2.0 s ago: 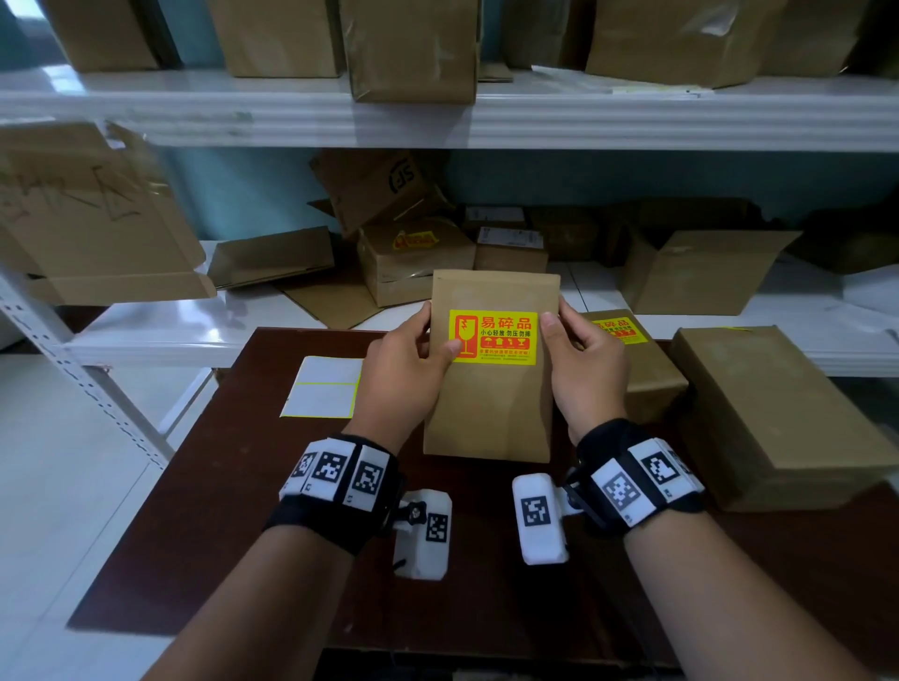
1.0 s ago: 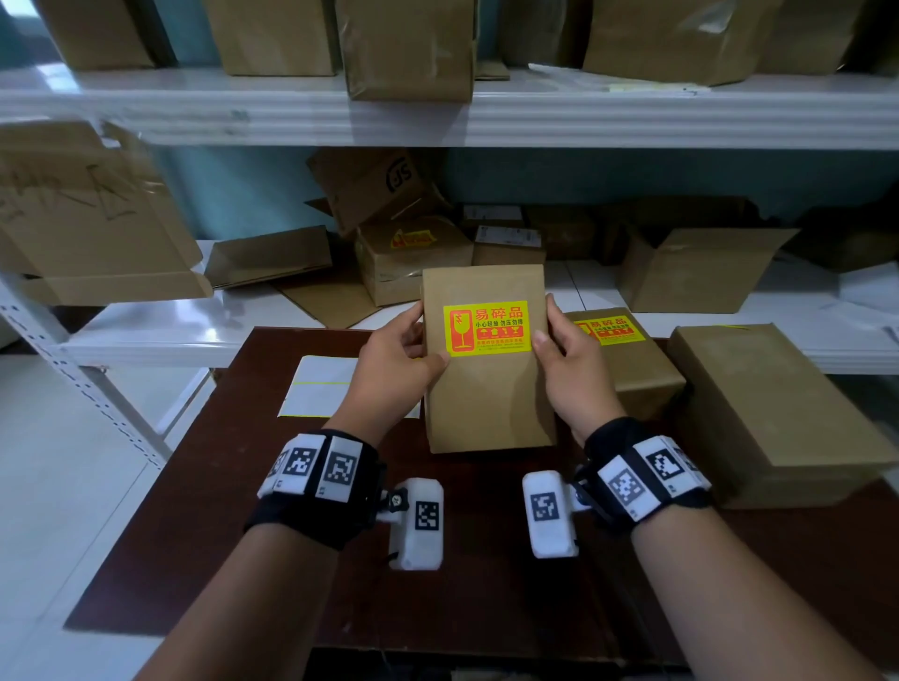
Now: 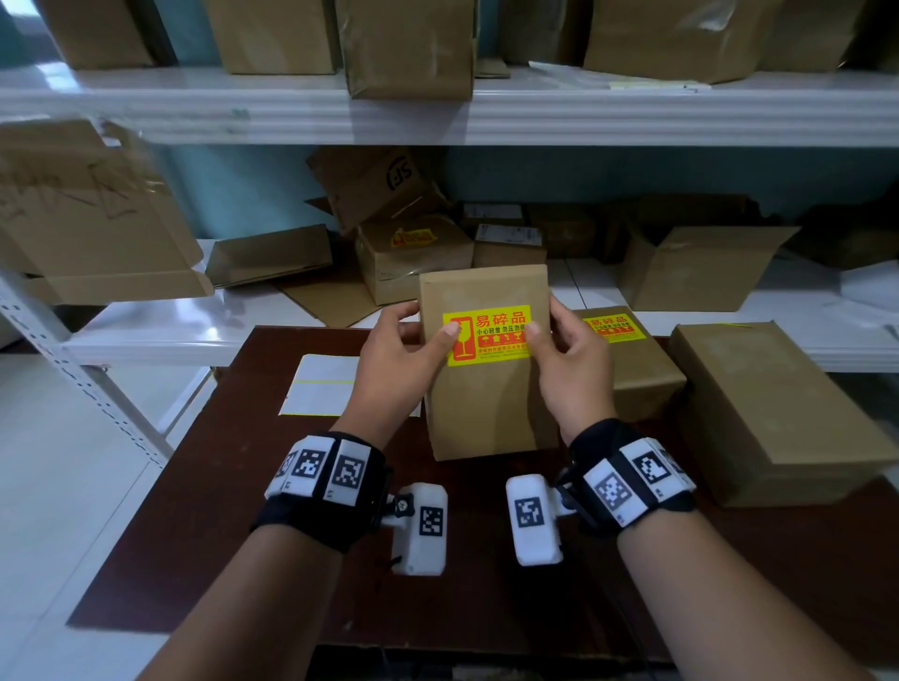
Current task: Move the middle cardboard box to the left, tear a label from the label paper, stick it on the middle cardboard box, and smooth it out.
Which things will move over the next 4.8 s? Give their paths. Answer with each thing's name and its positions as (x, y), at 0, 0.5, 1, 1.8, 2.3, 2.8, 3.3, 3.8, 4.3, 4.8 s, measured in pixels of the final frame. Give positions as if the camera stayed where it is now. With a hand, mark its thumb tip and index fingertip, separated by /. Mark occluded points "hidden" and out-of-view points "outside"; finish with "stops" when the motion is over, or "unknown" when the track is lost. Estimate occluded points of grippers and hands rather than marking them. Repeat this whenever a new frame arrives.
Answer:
medium cardboard box with fragile label: (487, 362) (493, 366) (486, 370) (475, 370) (470, 370) (469, 369) (472, 368) (492, 370) (487, 364) (483, 357)
left hand: (452, 321)/(421, 299) (460, 337)/(424, 306) (453, 342)/(419, 312) (443, 308)/(421, 308) (464, 317)/(416, 321) (466, 317)/(416, 317) (462, 321)/(421, 317) (427, 306)/(437, 321) (476, 336)/(435, 309) (454, 335)/(433, 294)
right hand: (535, 321)/(539, 293) (532, 315)/(530, 311) (533, 309)/(533, 300) (529, 314)/(540, 296) (520, 317)/(535, 297) (517, 318)/(532, 300) (510, 320)/(529, 294) (482, 330)/(537, 301) (539, 317)/(539, 295) (513, 334)/(534, 295)

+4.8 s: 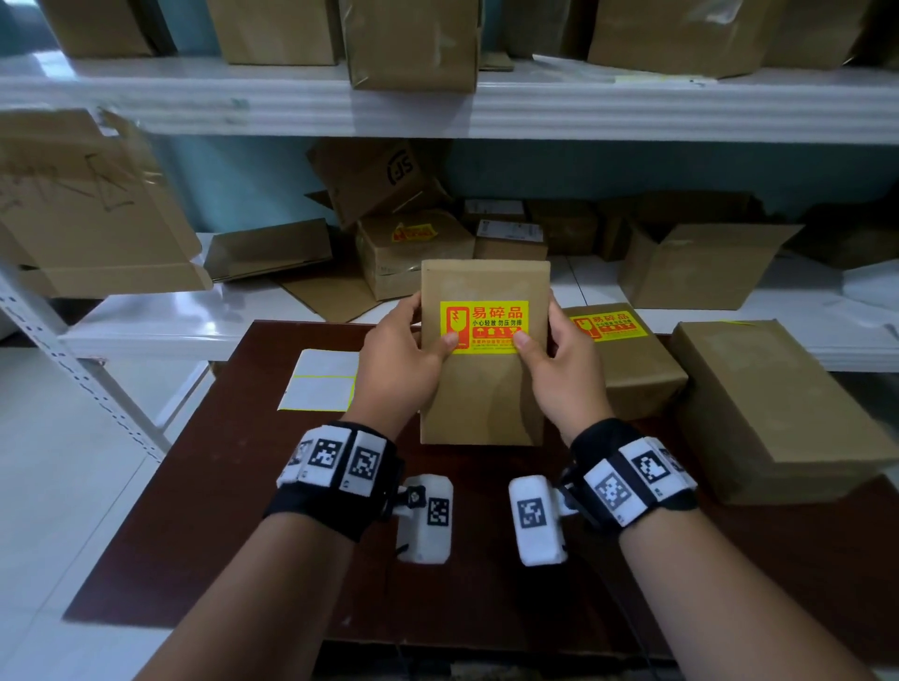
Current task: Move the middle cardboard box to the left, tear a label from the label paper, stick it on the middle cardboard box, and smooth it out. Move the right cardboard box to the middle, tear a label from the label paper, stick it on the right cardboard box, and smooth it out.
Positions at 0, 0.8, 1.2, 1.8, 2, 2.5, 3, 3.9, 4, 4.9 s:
medium cardboard box with fragile label: (485, 352) (483, 336) (490, 369) (486, 362) (486, 362) (651, 341) stops
small cardboard box with fragile label: (634, 359) (634, 359) (644, 354) (583, 350) (580, 354) (751, 365) stops
large plain cardboard box: (777, 409) (777, 409) (777, 409) (777, 409) (777, 409) (775, 409) (795, 359) (336, 343) (355, 355) (528, 441)
thin yellow paper scrap: hidden hidden hidden (738, 322) (738, 322) (753, 323) (776, 256) (342, 244) (361, 255) (527, 344)
left hand: (455, 331)/(434, 289) (462, 359)/(425, 294) (447, 350)/(447, 318) (500, 375)/(457, 329) (497, 351)/(465, 312) (754, 398)/(734, 387) (773, 347)/(735, 348) (302, 319)/(305, 337) (325, 333)/(324, 345) (498, 412)/(476, 417)
right hand: (514, 330)/(536, 291) (520, 346)/(547, 297) (548, 336)/(555, 309) (549, 366)/(543, 341) (580, 351)/(572, 327) (799, 389)/(825, 373) (829, 343)/(826, 352) (377, 338)/(384, 323) (396, 346)/(399, 335) (568, 444)/(582, 399)

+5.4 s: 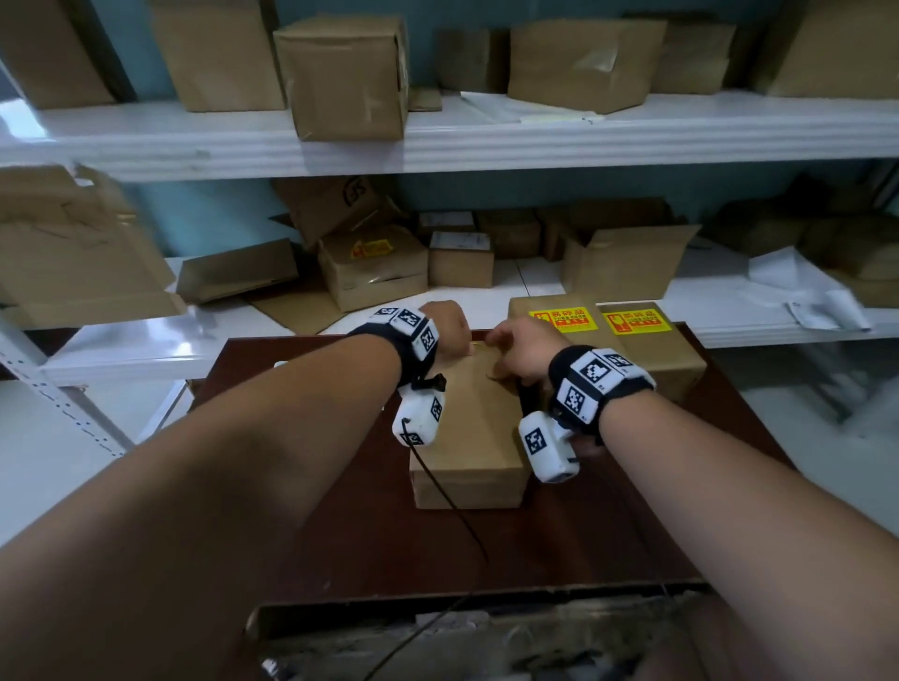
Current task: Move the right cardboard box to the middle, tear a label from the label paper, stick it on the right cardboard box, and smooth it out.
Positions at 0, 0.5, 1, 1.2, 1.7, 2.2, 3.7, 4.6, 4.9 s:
large plain cardboard box: (471, 424) (473, 421) (471, 419) (471, 419) (471, 418) (471, 418) (467, 421) (444, 437) (444, 437)
white label backing sheet: (343, 393) (343, 393) (343, 393) (343, 393) (343, 393) (343, 393) (332, 386) (419, 284) (432, 311)
yellow and red fragile sticker: (353, 372) (353, 372) (353, 372) (353, 372) (353, 372) (353, 372) (353, 372) (448, 251) (461, 280)
thin yellow paper scrap: (470, 345) (476, 342) hidden hidden hidden hidden (362, 389) stops
left hand: (475, 349)/(463, 348) (467, 339)/(459, 343) (417, 321)/(429, 327) (420, 342)/(421, 344) (408, 376)/(410, 374) (402, 384)/(407, 386) (336, 399)/(278, 377) (429, 300)/(430, 283) (437, 319)/(425, 300)
right hand: (493, 375)/(489, 341) (494, 378)/(492, 329) (491, 378)/(489, 331) (490, 377)/(488, 332) (491, 374)/(489, 334) (491, 376)/(490, 338) (488, 376)/(489, 343) (474, 280)/(477, 284) (493, 302)/(495, 302)

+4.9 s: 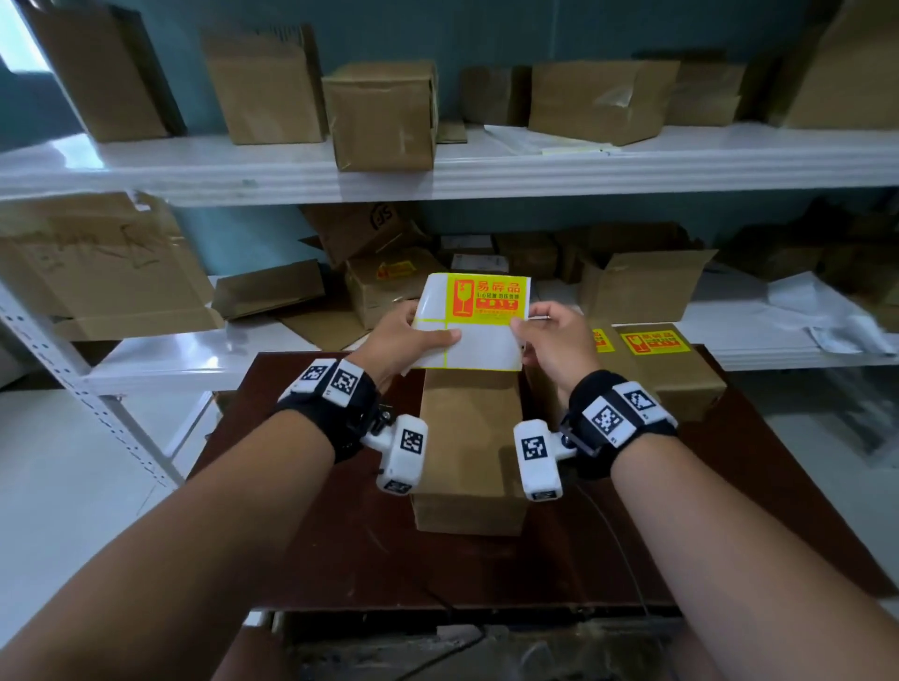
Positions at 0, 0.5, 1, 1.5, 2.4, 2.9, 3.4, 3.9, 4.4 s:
white label backing sheet: (468, 324) (463, 352) (461, 373) (459, 375) (458, 387) (455, 390) stops
yellow and red fragile sticker: (486, 299) (484, 328) (472, 339) (467, 330) stops
left hand: (462, 336)/(450, 318) (431, 338)/(390, 316) (444, 336)/(447, 341) (452, 333)/(447, 344) (464, 346)/(466, 347) (468, 341)/(473, 348) stops
right hand: (515, 320)/(517, 320) (520, 345)/(523, 341) (514, 348)/(518, 343) (498, 341)/(496, 338) (482, 345)/(480, 348) (470, 342)/(479, 350) (471, 340)/(474, 353) stops

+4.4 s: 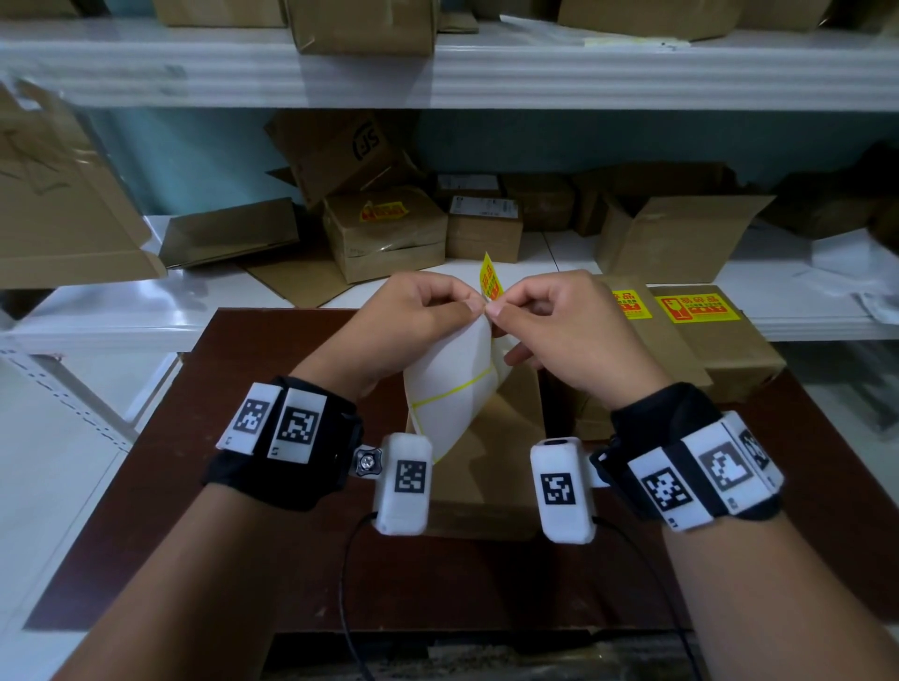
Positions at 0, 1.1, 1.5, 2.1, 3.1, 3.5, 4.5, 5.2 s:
white label backing sheet: (454, 372) (448, 375) (447, 368) (445, 367) (451, 368) (454, 364) (464, 342) (442, 330)
yellow and red fragile sticker: (490, 279) (485, 280) (498, 286) (488, 288) (464, 280) (475, 285) (505, 286) (504, 293)
left hand: (477, 306)/(486, 318) (479, 305)/(485, 321) (461, 296)/(467, 310) (472, 305)/(472, 314) (479, 307)/(481, 317) (474, 304)/(477, 313) (457, 266)/(459, 302) (452, 299)/(444, 278)
right hand: (491, 301)/(487, 318) (496, 305)/(488, 316) (510, 296)/(499, 311) (501, 297)/(493, 313) (483, 299)/(475, 300) (490, 306)/(494, 315) (513, 285)/(511, 293) (514, 291)/(512, 297)

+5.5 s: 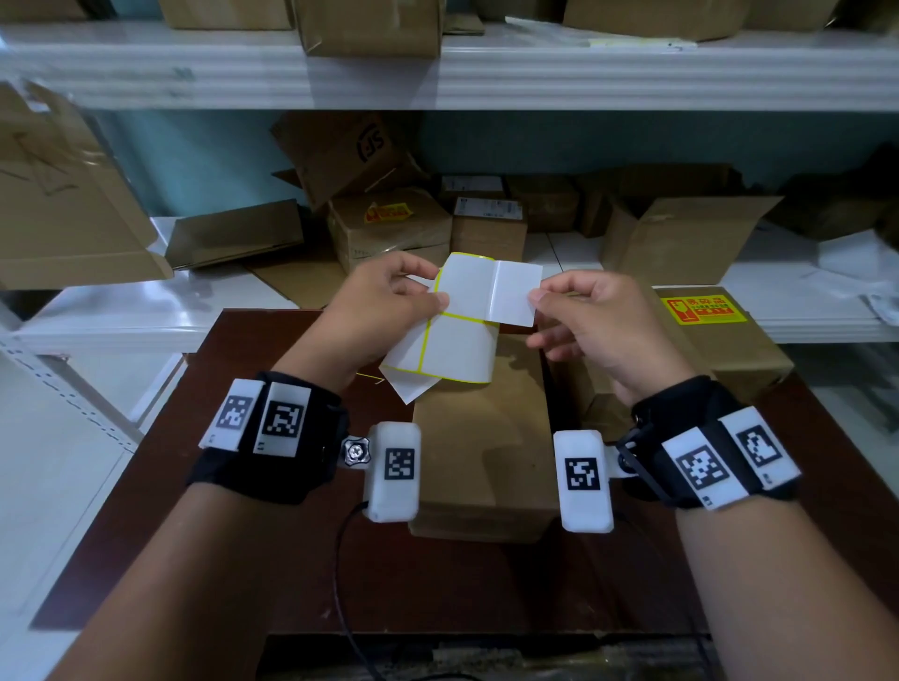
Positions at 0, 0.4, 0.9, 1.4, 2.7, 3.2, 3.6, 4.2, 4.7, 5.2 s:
white label backing sheet: (445, 327) (439, 324) (428, 320) (397, 315) (327, 357) (327, 357) (327, 357) (327, 357) hidden hidden
yellow and red fragile sticker: (515, 293) (519, 294) (517, 294) (508, 292) (500, 296) (490, 284) (480, 284) (473, 304) (493, 304) (487, 315)
left hand: (447, 298)/(442, 279) (436, 295)/(431, 278) (420, 295)/(415, 278) (376, 291)/(367, 275) (367, 271)/(379, 277) (500, 306)/(496, 305) (507, 312)/(482, 306) (468, 312)/(464, 313) (449, 299)/(450, 318) (445, 318)/(445, 323)
right hand: (532, 292)/(528, 295) (538, 294)/(534, 297) (546, 294)/(542, 298) (549, 294)/(545, 297) (528, 299)/(529, 303) (500, 302)/(494, 309) (501, 307)/(484, 315) (516, 298)/(513, 282) (519, 306)/(518, 308) (522, 302)/(534, 316)

